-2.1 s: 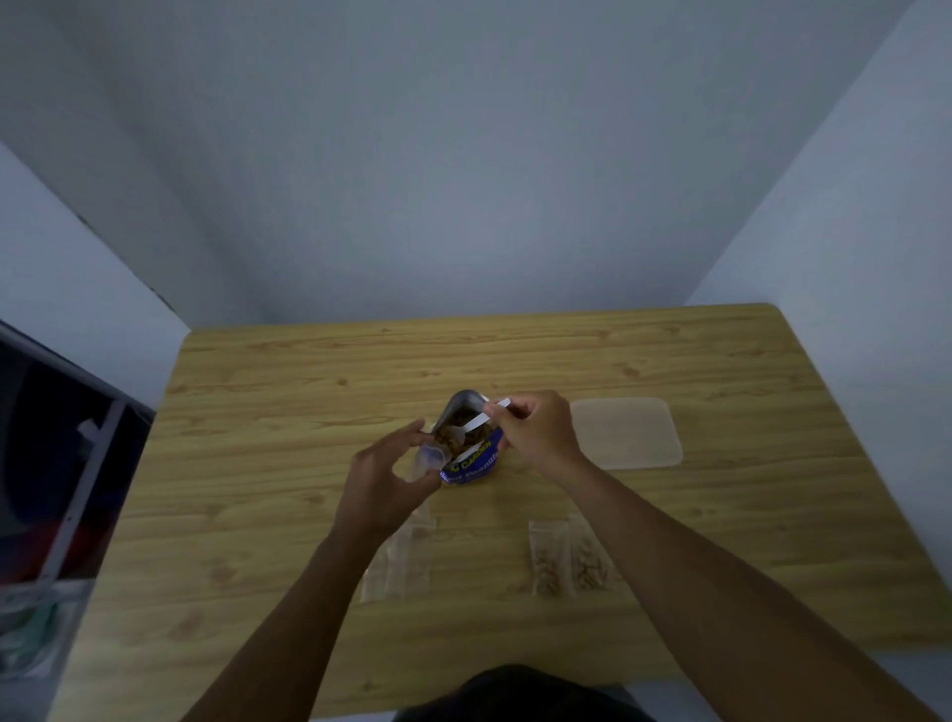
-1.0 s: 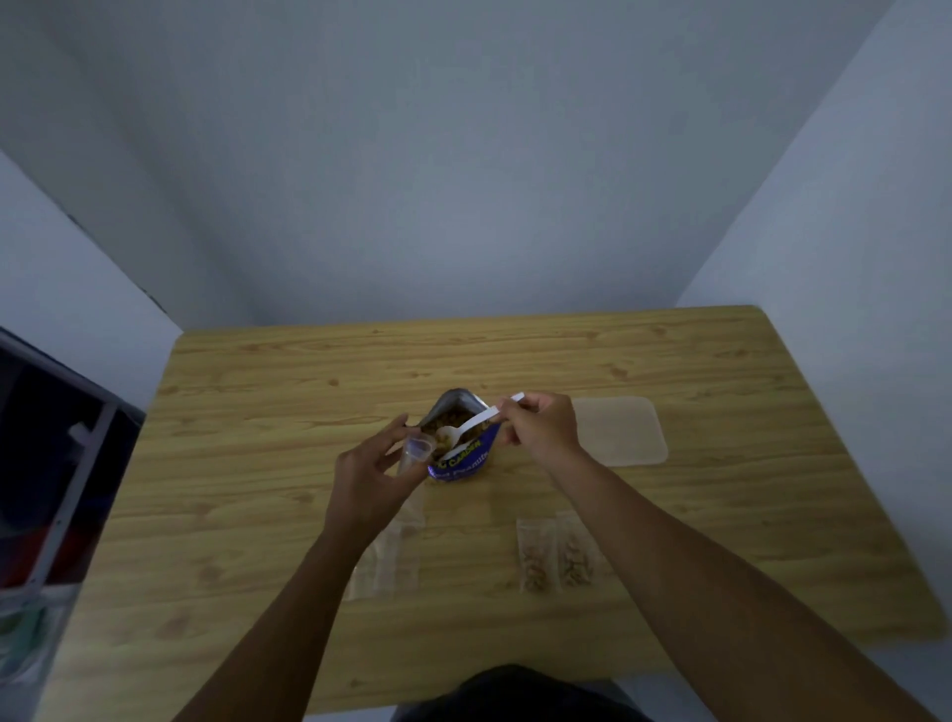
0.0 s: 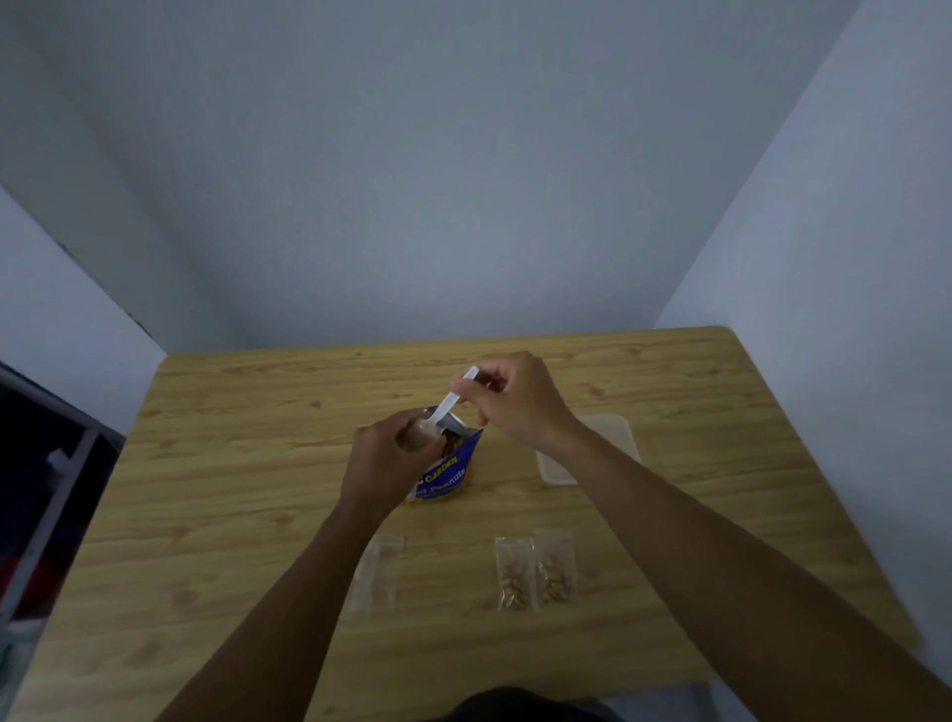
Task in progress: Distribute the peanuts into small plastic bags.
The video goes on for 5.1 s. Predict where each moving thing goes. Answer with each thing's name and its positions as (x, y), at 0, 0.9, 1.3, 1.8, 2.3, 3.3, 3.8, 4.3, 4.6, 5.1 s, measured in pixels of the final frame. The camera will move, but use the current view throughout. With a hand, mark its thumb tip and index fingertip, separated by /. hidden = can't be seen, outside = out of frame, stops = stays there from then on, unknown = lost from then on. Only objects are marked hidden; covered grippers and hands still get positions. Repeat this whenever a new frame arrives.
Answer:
white plastic spoon: (449, 400) (451, 434) (454, 439) (449, 440) (443, 449) (465, 391) (470, 371) (464, 436) stops
small clear plastic bag: (418, 436) (383, 456) (381, 461) (381, 463) (385, 464) (416, 426) (402, 423) (441, 469) (489, 501) (526, 531)
left hand: (440, 439)/(434, 411) (394, 461)/(383, 433) (395, 459)/(383, 438) (397, 468)/(385, 446) (399, 470)/(387, 446) (431, 428)/(427, 406) (418, 426)/(411, 402) (460, 470)/(463, 448) (480, 473)/(495, 509) (512, 510)/(513, 525)
right hand: (456, 380)/(460, 395) (451, 416)/(464, 439) (463, 414)/(471, 440) (460, 418)/(466, 440) (455, 428)/(456, 452) (488, 364)/(482, 379) (497, 349)/(490, 363) (514, 438)/(520, 409) (546, 485)/(539, 488) (545, 523)/(544, 533)

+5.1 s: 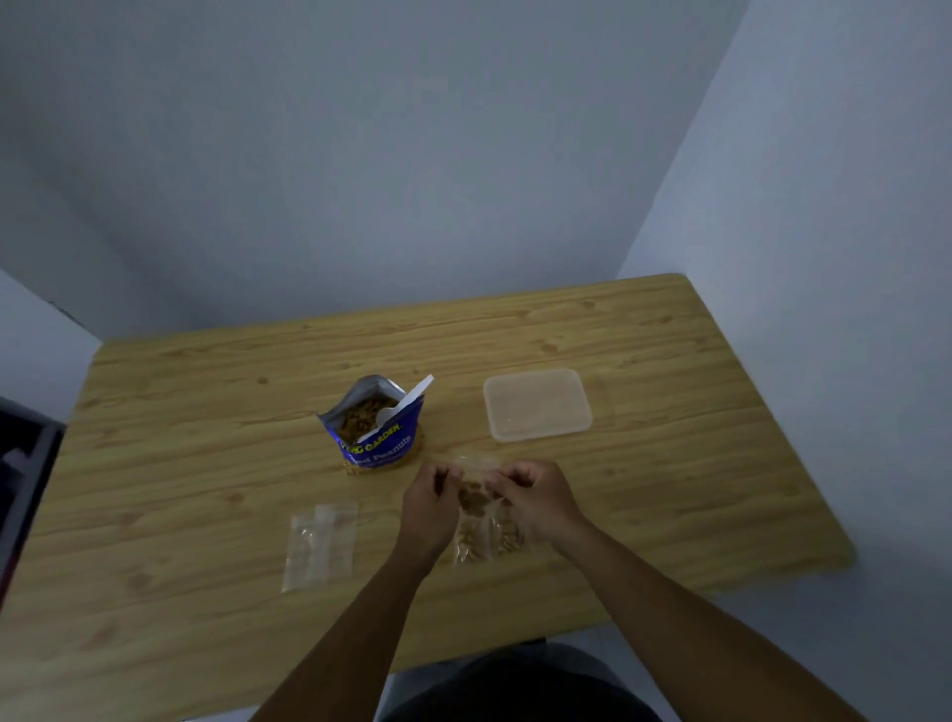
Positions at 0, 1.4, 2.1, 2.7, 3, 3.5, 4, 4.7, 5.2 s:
white plastic spoon: (405, 400) (405, 400) (405, 400) (405, 400) (405, 400) (405, 400) (405, 400) (405, 400) (381, 396)
small clear plastic bag: (474, 488) (489, 528) stops
small clear plastic bag: (336, 539) (336, 528) (392, 514) (431, 497) (434, 496) (439, 491) (427, 471) (383, 456) (323, 445)
left hand: (457, 469)/(459, 484) (342, 534)/(332, 535) (378, 524)/(383, 507) (422, 507)/(429, 490) (425, 482)/(436, 490) (432, 487)/(437, 504) (458, 498)/(419, 444) (404, 461)/(387, 442) (348, 455)/(326, 419)
right hand: (490, 479)/(489, 488) (396, 523)/(385, 521) (405, 499)/(404, 503) (434, 496)/(438, 498) (440, 484)/(444, 488) (437, 490)/(442, 488) (445, 471)/(450, 470) (422, 404)/(439, 393) (387, 392)/(376, 388)

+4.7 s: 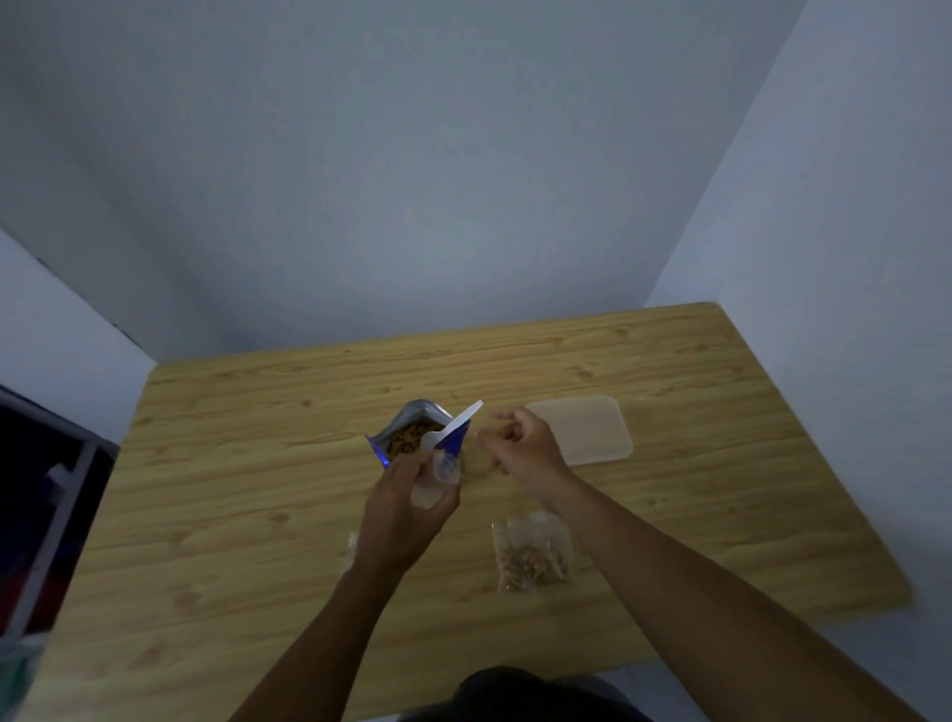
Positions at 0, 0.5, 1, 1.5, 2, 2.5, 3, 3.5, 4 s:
white plastic spoon: (454, 424) (431, 420) (438, 415) (439, 424) (435, 431) (434, 430) (443, 425) (457, 391) (430, 379)
small clear plastic bag: (437, 479) (378, 468) (372, 476) (372, 475) (374, 476) (370, 475) (370, 470) (385, 440) (389, 425)
left hand: (457, 485)/(440, 465) (399, 478)/(379, 441) (393, 485)/(378, 450) (394, 485)/(378, 449) (396, 485)/(381, 447) (393, 478)/(373, 442) (391, 477)/(374, 442) (404, 443)/(391, 418) (407, 426)/(399, 402)
right hand: (472, 429)/(487, 418) (438, 416)/(428, 412) (439, 405)/(437, 404) (449, 403)/(449, 415) (444, 410)/(444, 423) (454, 407)/(448, 419) (466, 406)/(465, 414) (487, 374)/(490, 380) (446, 358)/(440, 359)

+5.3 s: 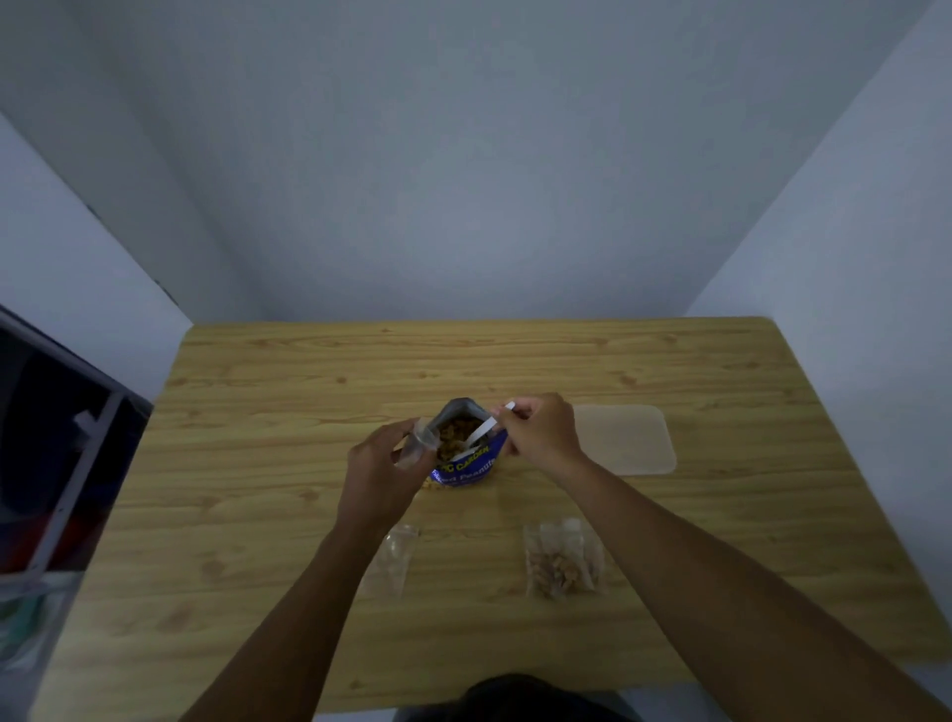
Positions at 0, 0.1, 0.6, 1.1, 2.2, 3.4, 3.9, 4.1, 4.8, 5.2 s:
white plastic spoon: (483, 427) (479, 429) (489, 420) (513, 398) (502, 422) (492, 427) stops
small clear plastic bag: (416, 444) (418, 444) (415, 441) (429, 432) (449, 457) (507, 569) stops
small clear plastic bag: (390, 564) (390, 564) (390, 564) (390, 564) (390, 564) (390, 564) (407, 556) (458, 562) (512, 528) (539, 494)
left hand: (434, 445)/(424, 420) (435, 448)/(424, 420) (429, 441)/(418, 419) (442, 439)/(435, 412) (474, 456)/(457, 444) (444, 550)/(440, 531) (410, 554)/(405, 559) (443, 555)/(443, 557) (496, 510)/(487, 521) (511, 487)/(522, 513)
right hand: (499, 407)/(498, 428) (492, 410)/(492, 426) (514, 400)/(508, 419) (547, 382)/(540, 391) (506, 423)/(536, 387) (524, 540)/(527, 534) (499, 558)/(491, 548) (490, 543)/(486, 534) (516, 506)/(519, 514) (516, 503)/(523, 505)

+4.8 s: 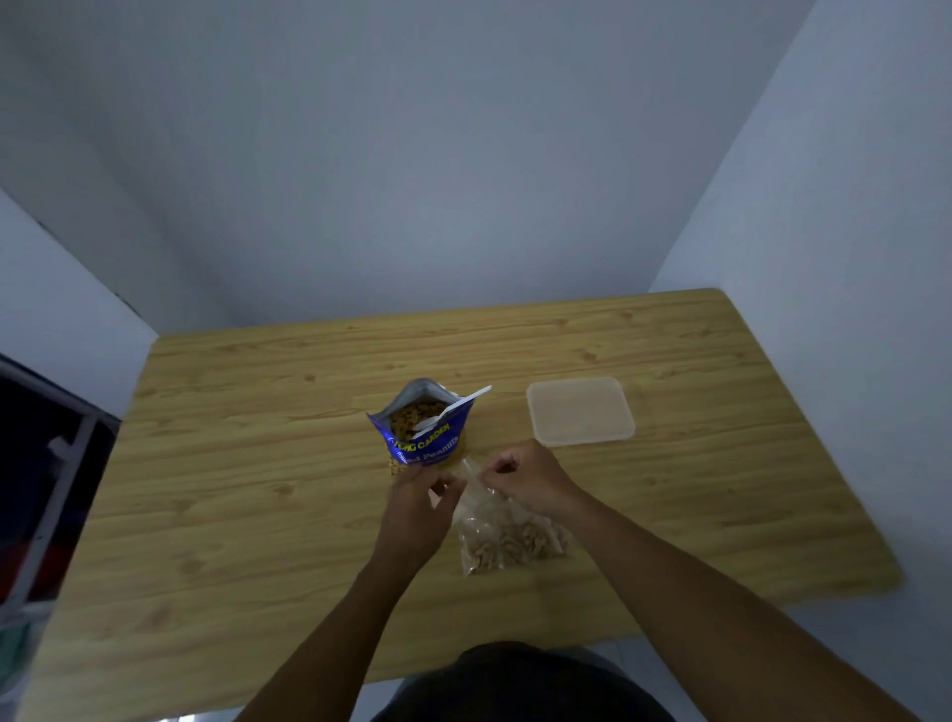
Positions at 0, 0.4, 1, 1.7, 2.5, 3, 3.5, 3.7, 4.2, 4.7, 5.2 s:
small clear plastic bag: (466, 490) (490, 455) (505, 462) (510, 471) (507, 472) (503, 455) (497, 461) (497, 463) (504, 474) (517, 474) (502, 439)
left hand: (460, 483)/(452, 494) (471, 459)/(484, 483) (473, 465)/(497, 478) (482, 465)/(501, 479) (474, 443)/(488, 454) (484, 448)/(496, 451) (493, 452)/(485, 453) (490, 451)/(482, 458) (486, 432)/(492, 467) (483, 454)/(485, 469) (482, 437)/(472, 456)
right hand: (480, 477)/(482, 484) (478, 473)/(486, 476) (494, 473)/(494, 476) (494, 471)/(494, 473) (493, 454)/(487, 454) (488, 457)/(503, 460) (504, 434)/(496, 422) (499, 439)/(493, 427) (498, 448)/(497, 439) (495, 446)/(498, 438) (492, 428)/(503, 444)

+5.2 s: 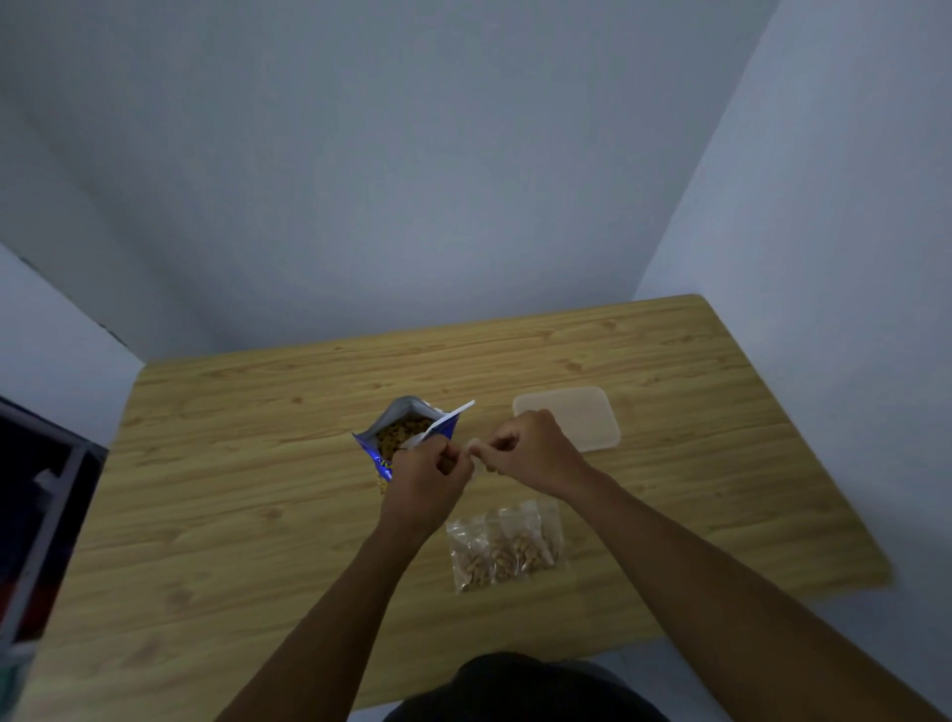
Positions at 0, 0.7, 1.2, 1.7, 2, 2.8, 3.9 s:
white plastic spoon: (439, 423) (439, 423) (438, 422) (418, 415) (422, 419) (418, 423) (428, 416)
small clear plastic bag: (474, 456) (443, 461) (371, 444) (358, 451) (361, 451) (363, 451) (352, 449)
left hand: (465, 453)/(456, 472) (475, 469)/(461, 435) (387, 445)/(376, 427) (372, 459)/(365, 436) (374, 460)/(367, 437) (376, 458)/(367, 434) (360, 455)/(354, 432)
right hand: (475, 443)/(487, 459) (467, 459)/(464, 452) (442, 407)/(456, 410) (417, 413)/(408, 409) (431, 416)/(428, 414) (424, 409)/(429, 425) (454, 406)/(456, 411)

